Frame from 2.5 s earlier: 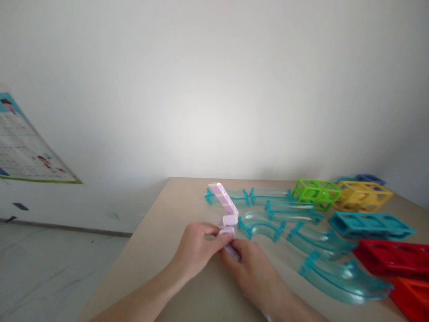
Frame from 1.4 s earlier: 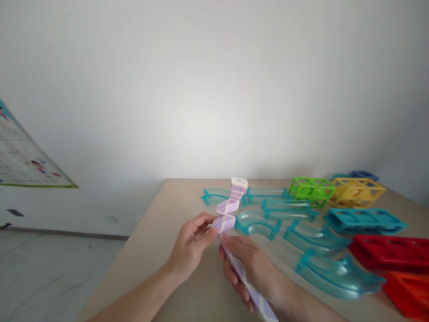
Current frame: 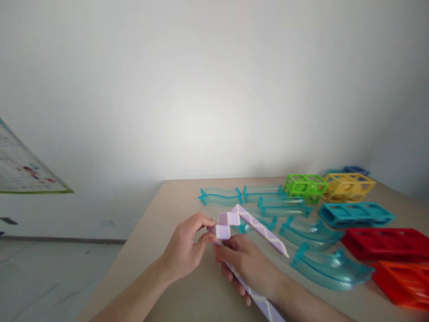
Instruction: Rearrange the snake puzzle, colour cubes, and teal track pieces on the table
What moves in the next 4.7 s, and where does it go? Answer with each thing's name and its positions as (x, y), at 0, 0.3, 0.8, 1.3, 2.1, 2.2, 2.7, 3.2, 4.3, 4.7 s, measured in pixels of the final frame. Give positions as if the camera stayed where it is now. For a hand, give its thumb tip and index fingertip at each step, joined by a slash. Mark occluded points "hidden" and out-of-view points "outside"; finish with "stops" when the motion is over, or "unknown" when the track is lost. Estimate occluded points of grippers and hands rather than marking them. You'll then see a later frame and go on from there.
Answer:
purple and white snake puzzle: (223, 231) (223, 232) (221, 238) (223, 229) (218, 225) (217, 224) (213, 221) (220, 233) (211, 238) (205, 225)
left hand: (214, 235)/(216, 231) (220, 241)/(221, 235) (218, 248)/(224, 237) (215, 234)/(222, 231) (212, 230)/(217, 223) (211, 230)/(216, 224) (208, 226)/(210, 221) (222, 242)/(218, 235) (207, 246)/(217, 215) (216, 235)/(206, 216)
right hand: (214, 248)/(219, 264) (217, 247)/(219, 262) (216, 251)/(225, 265) (219, 247)/(226, 255) (217, 236)/(224, 262) (217, 234)/(217, 256) (220, 239)/(213, 260) (219, 250)/(226, 271) (218, 256)/(218, 278) (216, 240)/(230, 258)

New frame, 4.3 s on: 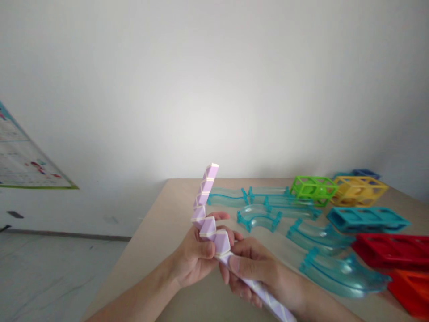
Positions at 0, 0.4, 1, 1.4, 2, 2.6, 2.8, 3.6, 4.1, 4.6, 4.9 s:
purple and white snake puzzle: (221, 240) (213, 225) (215, 224) (221, 215) (215, 214) (221, 212) (219, 213) (224, 222) (226, 225) (227, 221) (228, 229)
left hand: (217, 248)/(225, 215) (224, 237)/(213, 217) (223, 237)/(222, 219) (227, 230)/(226, 223) (224, 230)/(222, 216) (218, 223)/(224, 218) (215, 222)/(223, 220) (216, 227)/(219, 230) (218, 228)/(221, 231) (224, 232)/(224, 218) (223, 235)/(226, 224)
right hand: (229, 259)/(228, 281) (225, 242)/(239, 260) (225, 239)/(233, 255) (226, 231)/(229, 254) (225, 234)/(230, 254) (232, 229)/(226, 252) (230, 230)/(225, 254) (226, 241)/(234, 264) (223, 244)/(227, 261) (224, 240)/(233, 262) (228, 240)/(224, 254)

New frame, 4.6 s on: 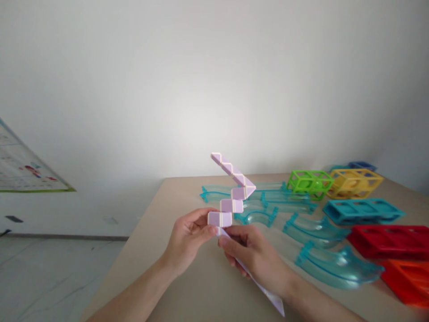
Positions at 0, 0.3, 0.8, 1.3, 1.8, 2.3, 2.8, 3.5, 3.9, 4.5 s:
purple and white snake puzzle: (221, 218) (223, 226) (217, 213) (219, 212) (219, 211) (218, 209) (218, 213) (216, 212) (214, 211) (220, 219)
left hand: (218, 229)/(219, 215) (218, 232)/(220, 221) (213, 220)/(217, 211) (210, 214)/(218, 213) (209, 213)/(217, 216) (207, 209)/(212, 217) (208, 217)/(214, 215) (210, 222)/(214, 218) (208, 221)/(216, 221) (209, 226)/(216, 226)
right hand: (218, 237)/(227, 258) (223, 237)/(219, 251) (220, 235)/(219, 249) (223, 246)/(221, 242) (226, 239)/(219, 232) (226, 232)/(225, 222) (236, 233)/(228, 236) (232, 228)/(224, 221) (230, 229)/(231, 232) (228, 243)/(226, 244)

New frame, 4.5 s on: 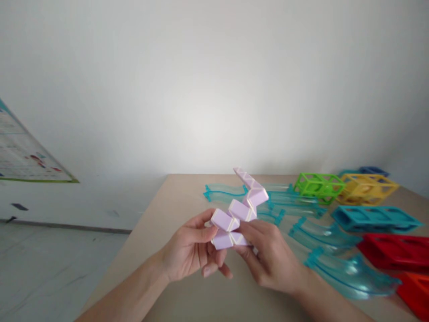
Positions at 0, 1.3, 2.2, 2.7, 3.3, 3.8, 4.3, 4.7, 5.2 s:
purple and white snake puzzle: (227, 220) (225, 215) (221, 214) (212, 208) (207, 211) (207, 212) (207, 201) (209, 204) (208, 206)
left hand: (216, 226)/(224, 227) (216, 218)/(220, 226) (211, 209)/(213, 224) (206, 212)/(222, 236) (219, 220)/(218, 202) (214, 226)/(210, 197) (219, 216)/(221, 210) (219, 216)/(214, 203) (218, 216)/(214, 206)
right hand: (235, 244)/(233, 246) (227, 235)/(230, 246) (224, 234)/(219, 249) (231, 234)/(221, 220) (234, 239)/(228, 224) (229, 238)/(227, 253) (230, 227)/(226, 233) (231, 227)/(227, 224) (230, 237)/(228, 228)

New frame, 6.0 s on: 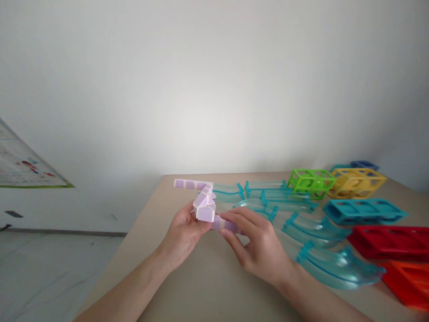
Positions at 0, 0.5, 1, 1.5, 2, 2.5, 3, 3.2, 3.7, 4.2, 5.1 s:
purple and white snake puzzle: (205, 206) (208, 206) (208, 208) (206, 206) (212, 213) (216, 214) (220, 224) (220, 220) (210, 213) (210, 208) (201, 217)
left hand: (214, 222)/(211, 206) (215, 227)/(216, 215) (209, 222)/(216, 220) (203, 215)/(213, 221) (203, 215)/(214, 228) (213, 231)/(217, 212) (219, 231)/(217, 235) (219, 231)/(216, 235) (208, 230)/(215, 240) (217, 226)/(224, 230) (217, 230)/(217, 226)
right hand: (225, 230)/(219, 219) (221, 222)/(224, 241) (225, 231)/(224, 231) (227, 234)/(222, 236) (229, 233)/(218, 228) (228, 218)/(232, 219) (229, 232)/(229, 237) (222, 230)/(228, 238) (223, 235)/(224, 218) (225, 223)/(221, 218) (225, 237)/(219, 237)

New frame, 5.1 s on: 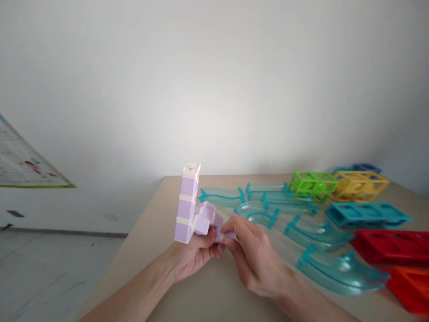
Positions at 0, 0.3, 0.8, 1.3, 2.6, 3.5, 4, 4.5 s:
purple and white snake puzzle: (202, 219) (206, 236) (203, 252) (208, 244) (229, 223) (216, 201) (229, 207) (223, 202)
left hand: (219, 232)/(219, 229) (222, 240)/(221, 228) (219, 253)/(219, 233) (207, 230)/(223, 224) (209, 227)/(221, 219) (205, 220)/(222, 218) (213, 226)/(220, 221) (210, 222)/(217, 228)
right hand: (227, 240)/(221, 240) (232, 224)/(231, 239) (224, 223)/(230, 239) (226, 217)/(229, 232) (215, 253)/(213, 245) (216, 244)/(214, 241) (220, 236)/(216, 236) (219, 237)/(218, 246)

